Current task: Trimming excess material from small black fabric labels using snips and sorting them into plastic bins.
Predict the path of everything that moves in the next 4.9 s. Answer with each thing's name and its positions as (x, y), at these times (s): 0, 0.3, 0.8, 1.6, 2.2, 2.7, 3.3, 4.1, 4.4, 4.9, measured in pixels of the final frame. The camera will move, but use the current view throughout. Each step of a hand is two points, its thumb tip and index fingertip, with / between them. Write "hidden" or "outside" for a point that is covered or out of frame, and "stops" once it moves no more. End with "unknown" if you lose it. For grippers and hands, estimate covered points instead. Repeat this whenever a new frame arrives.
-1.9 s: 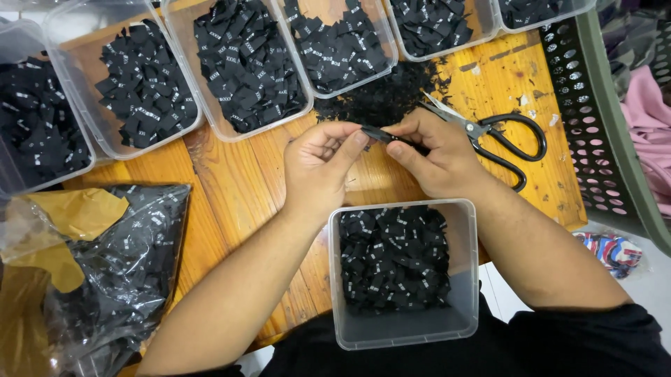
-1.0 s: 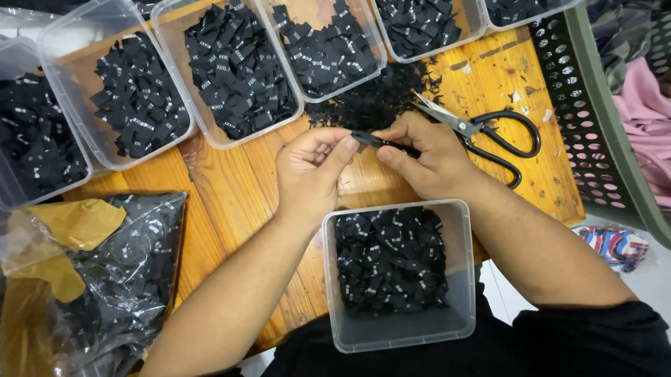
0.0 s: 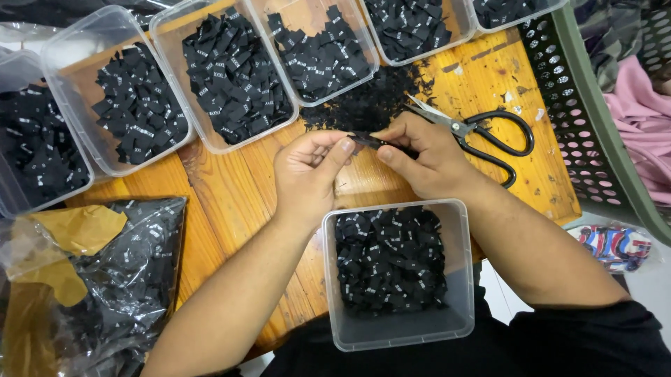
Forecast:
small black thread snips: (384, 146) (385, 146) (383, 148) (383, 147) (386, 149) (385, 148) (390, 146) (393, 146) (400, 125) (400, 127)
small black fabric label: (353, 136) (355, 138) (354, 139) (355, 139) (356, 141) (357, 142) (362, 144) (366, 143) (361, 133) (356, 137)
left hand: (350, 139)/(349, 133) (352, 141)/(350, 134) (356, 142)/(353, 134) (356, 144)/(353, 136) (358, 142)/(356, 136) (358, 145)/(355, 138) (366, 148)/(362, 140) (364, 150)/(362, 144) (354, 143)/(357, 125) (349, 146)/(359, 122)
right hand: (381, 147)/(376, 138) (380, 150)/(377, 139) (380, 152)/(377, 141) (383, 151)/(380, 145) (383, 148)/(376, 141) (382, 151)/(377, 144) (386, 150)/(381, 141) (389, 148)/(385, 144) (406, 127)/(398, 118) (407, 128)/(397, 120)

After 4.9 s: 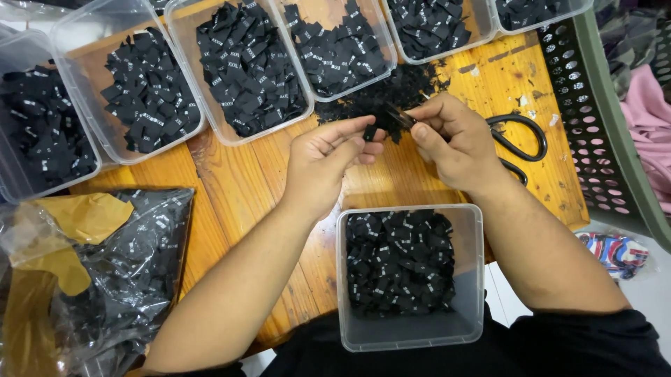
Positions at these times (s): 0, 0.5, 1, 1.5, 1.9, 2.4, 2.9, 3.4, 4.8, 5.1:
small black thread snips: (413, 125) (414, 121) (415, 124) (403, 124) (399, 143) (401, 145) (399, 143) (405, 138) (457, 114) (453, 119)
small black fabric label: (369, 133) (245, 117) hidden hidden hidden hidden hidden hidden hidden hidden
small black fabric label: hidden hidden hidden hidden hidden hidden (396, 262) (422, 255) (423, 142) (423, 151)
left hand: (361, 142)/(372, 118) (248, 123)/(235, 118) (41, 156)/(42, 164) (358, 250)/(389, 237) (369, 244)/(389, 217) (375, 226)/(375, 234) (431, 255)/(421, 243) (413, 260)/(422, 242) (408, 158)/(424, 134) (427, 140)/(440, 138)
right hand: (420, 126)/(411, 117) (420, 123)/(416, 117) (419, 127)/(417, 118) (401, 128)/(398, 109) (392, 149)/(394, 128) (393, 150)/(396, 132) (394, 150)/(395, 132) (397, 146)/(401, 128) (428, 130)/(431, 132) (429, 138)/(427, 143)

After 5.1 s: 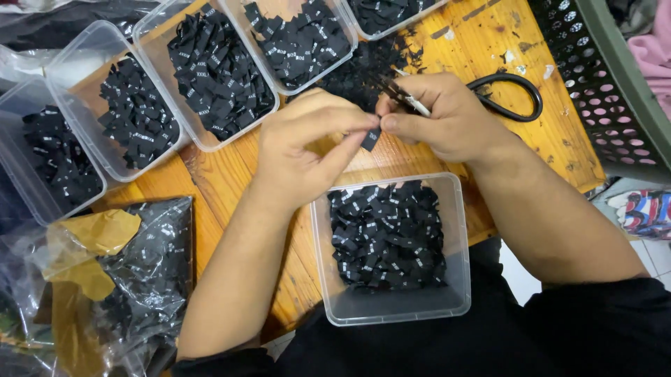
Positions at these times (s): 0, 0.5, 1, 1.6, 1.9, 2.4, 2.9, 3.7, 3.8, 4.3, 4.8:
small black thread snips: (404, 98) (401, 93) (384, 94) (385, 80) (393, 83) (381, 75) (371, 109) (366, 113) stops
small black fabric label: (371, 137) (340, 122) (351, 114) (361, 116) (363, 113) (347, 102) (341, 98) (346, 103) stops
left hand: (367, 126)/(377, 124) (351, 113)/(340, 124) (342, 103)/(345, 109) (348, 105)/(356, 105) (352, 119)/(362, 93) (336, 103)/(340, 90) (332, 100)/(335, 92) (337, 104)/(338, 99) (337, 104)/(339, 99) (341, 108)/(344, 104) (341, 109)/(344, 105)
right hand: (381, 123)/(382, 127) (372, 120)/(373, 114) (360, 122)/(360, 112) (367, 112)/(367, 106) (376, 115)/(379, 107) (392, 75)/(365, 93) (375, 101)/(364, 124) (370, 111)/(368, 133) stops

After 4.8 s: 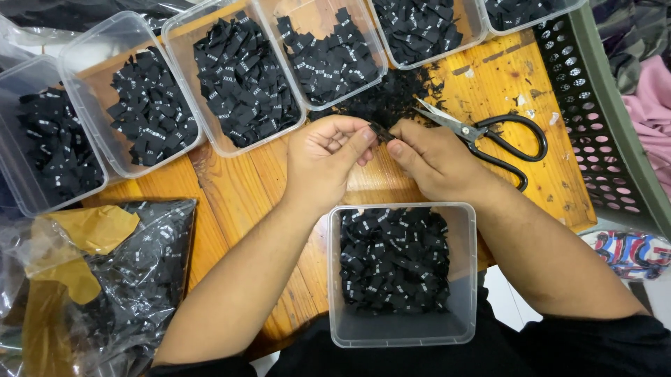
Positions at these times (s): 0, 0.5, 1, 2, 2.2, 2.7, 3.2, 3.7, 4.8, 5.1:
small black thread snips: (391, 139) (392, 139) (411, 110) (413, 108) (414, 114) (412, 118) (410, 121) (412, 116) (407, 137) (404, 142)
small black fabric label: (375, 130) (376, 131) (368, 118) hidden hidden hidden hidden hidden hidden hidden
small black fabric label: hidden hidden hidden hidden hidden hidden hidden (400, 238) (379, 148) (376, 140)
left hand: (368, 131)/(370, 127) (369, 132)/(371, 128) (365, 131)/(367, 105) (382, 202)/(395, 205) (351, 234)/(367, 239) (368, 257)/(365, 266) (371, 251)/(376, 257) (397, 240)/(399, 230) (377, 156)/(373, 154) (373, 149)/(369, 137)
right hand: (395, 138)/(393, 156) (394, 140)/(394, 158) (420, 115)/(406, 138) (421, 119)/(413, 132) (423, 121)/(412, 136) (422, 128)/(411, 141) (419, 130)/(410, 145) (419, 124)/(408, 137) (418, 142)/(401, 158) (414, 147)/(397, 163)

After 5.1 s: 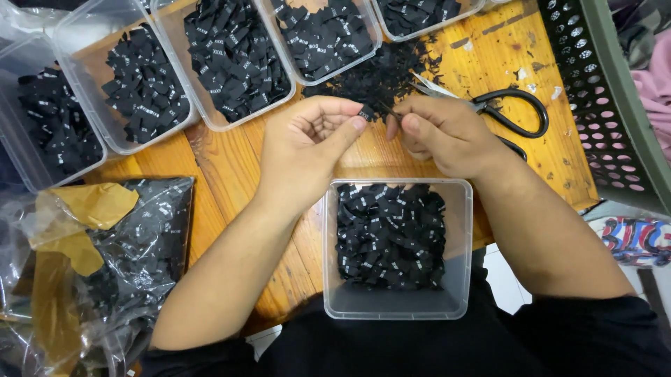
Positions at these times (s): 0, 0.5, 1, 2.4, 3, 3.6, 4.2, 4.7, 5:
small black thread snips: (396, 115) (390, 116) (388, 117) (421, 88) (413, 116) (419, 106) (416, 104) (388, 113) (383, 112)
small black fabric label: (367, 112) (369, 110) (373, 113) (381, 77) (378, 128) (382, 130) (379, 124) (360, 102) (359, 101)
left hand: (364, 122)/(360, 110) (364, 117)/(362, 104) (368, 118)/(367, 106) (357, 133)/(386, 86) (380, 133)/(391, 116) (375, 133)/(379, 130) (377, 128)/(381, 116) (351, 109)/(358, 101) (352, 108)/(357, 100)
right hand: (406, 120)/(391, 138) (396, 117)/(382, 136) (394, 116)/(382, 138) (400, 106)/(393, 98) (384, 137)/(392, 133) (389, 128)/(392, 126) (385, 124)/(390, 122) (392, 112)/(378, 134) (389, 111)/(378, 129)

